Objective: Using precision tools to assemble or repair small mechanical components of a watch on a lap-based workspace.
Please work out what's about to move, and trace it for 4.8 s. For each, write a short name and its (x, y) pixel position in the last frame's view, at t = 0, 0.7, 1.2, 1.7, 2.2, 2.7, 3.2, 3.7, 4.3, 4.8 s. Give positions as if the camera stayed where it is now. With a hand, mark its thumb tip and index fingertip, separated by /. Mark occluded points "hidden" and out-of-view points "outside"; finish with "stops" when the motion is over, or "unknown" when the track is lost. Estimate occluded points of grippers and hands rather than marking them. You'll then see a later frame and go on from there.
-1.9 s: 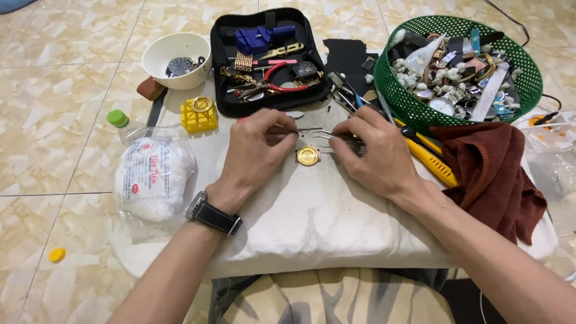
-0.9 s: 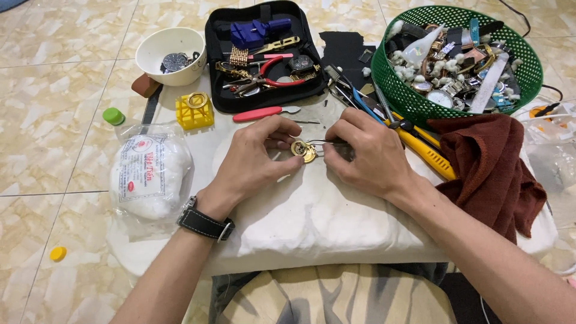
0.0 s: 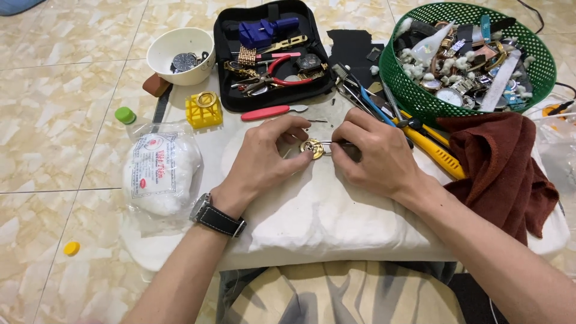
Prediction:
right hand: (332, 144)/(333, 140) (332, 146)/(332, 144) (332, 147)/(332, 147) (333, 146)/(332, 151) (334, 143)/(332, 148) (332, 146)/(331, 148) (332, 145)/(332, 154) stops

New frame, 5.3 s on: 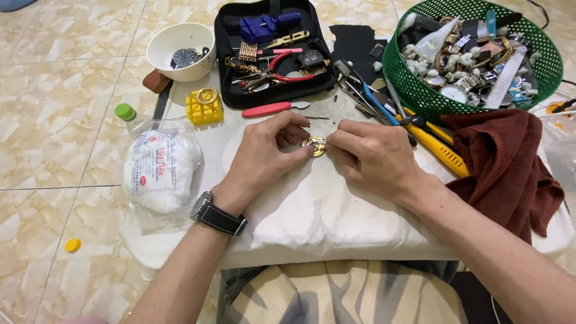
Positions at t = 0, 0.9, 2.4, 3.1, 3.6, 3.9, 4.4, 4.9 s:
left hand: (312, 150)/(310, 125) (311, 151)/(309, 121) (311, 150)/(308, 122) (313, 146)/(307, 131) (314, 147)/(309, 138) stops
right hand: (334, 139)/(333, 151) (331, 139)/(332, 143) (333, 137)/(332, 143) (331, 144)/(330, 136) stops

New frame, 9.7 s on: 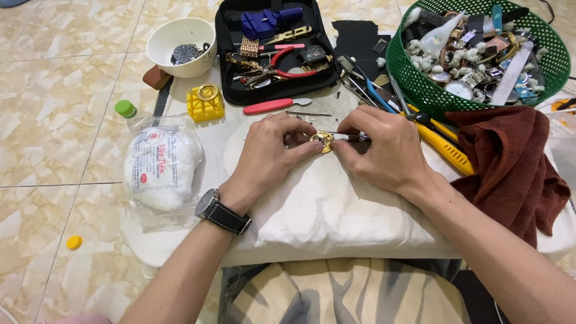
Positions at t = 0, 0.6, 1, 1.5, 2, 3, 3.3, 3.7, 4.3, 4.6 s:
left hand: (320, 146)/(316, 134) (321, 146)/(316, 134) (323, 142)/(314, 133) (316, 141)/(316, 135) (310, 134)/(319, 124) (320, 144)/(315, 135) stops
right hand: (340, 139)/(340, 132) (339, 138)/(338, 132) (343, 129)/(340, 129) (342, 130)/(342, 130) (345, 128)/(345, 132) (350, 139)/(345, 133) (350, 136)/(342, 130) (353, 132)/(341, 127) (353, 130)/(339, 129) (353, 127)/(340, 129)

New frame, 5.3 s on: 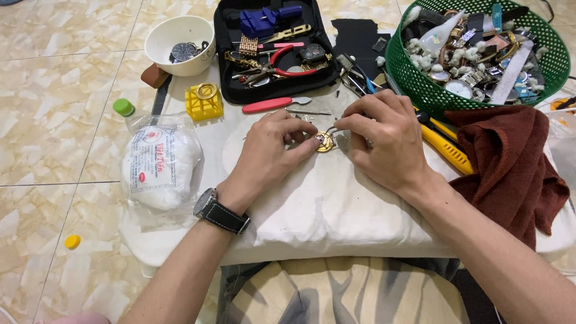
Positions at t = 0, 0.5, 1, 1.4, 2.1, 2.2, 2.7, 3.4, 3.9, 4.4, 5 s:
right hand: (355, 123)/(339, 128) (355, 121)/(337, 131) (354, 123)/(336, 131) (354, 122)/(337, 129) (353, 125)/(336, 129) (353, 127)/(336, 131) (346, 138)/(335, 139) (347, 133)/(338, 136) stops

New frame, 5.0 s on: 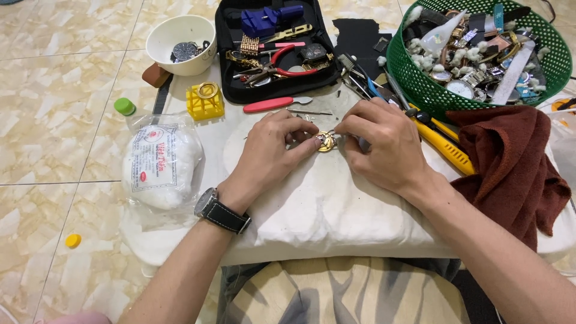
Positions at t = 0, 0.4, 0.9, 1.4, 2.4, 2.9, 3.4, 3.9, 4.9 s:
left hand: (320, 139)/(318, 130) (319, 139)/(318, 132) (319, 139)/(318, 132) (319, 139)/(318, 132) (317, 142)/(311, 135) (320, 142)/(315, 129) (319, 139)/(312, 126) (283, 118)/(286, 104) (299, 94)/(298, 99)
right hand: (347, 133)/(337, 134) (346, 134)/(337, 133) (343, 134)/(337, 132) (346, 134)/(336, 134) (315, 111)/(314, 110) (317, 109)/(322, 110) (316, 110)/(323, 108) (318, 112)/(324, 109) (316, 110)/(313, 107)

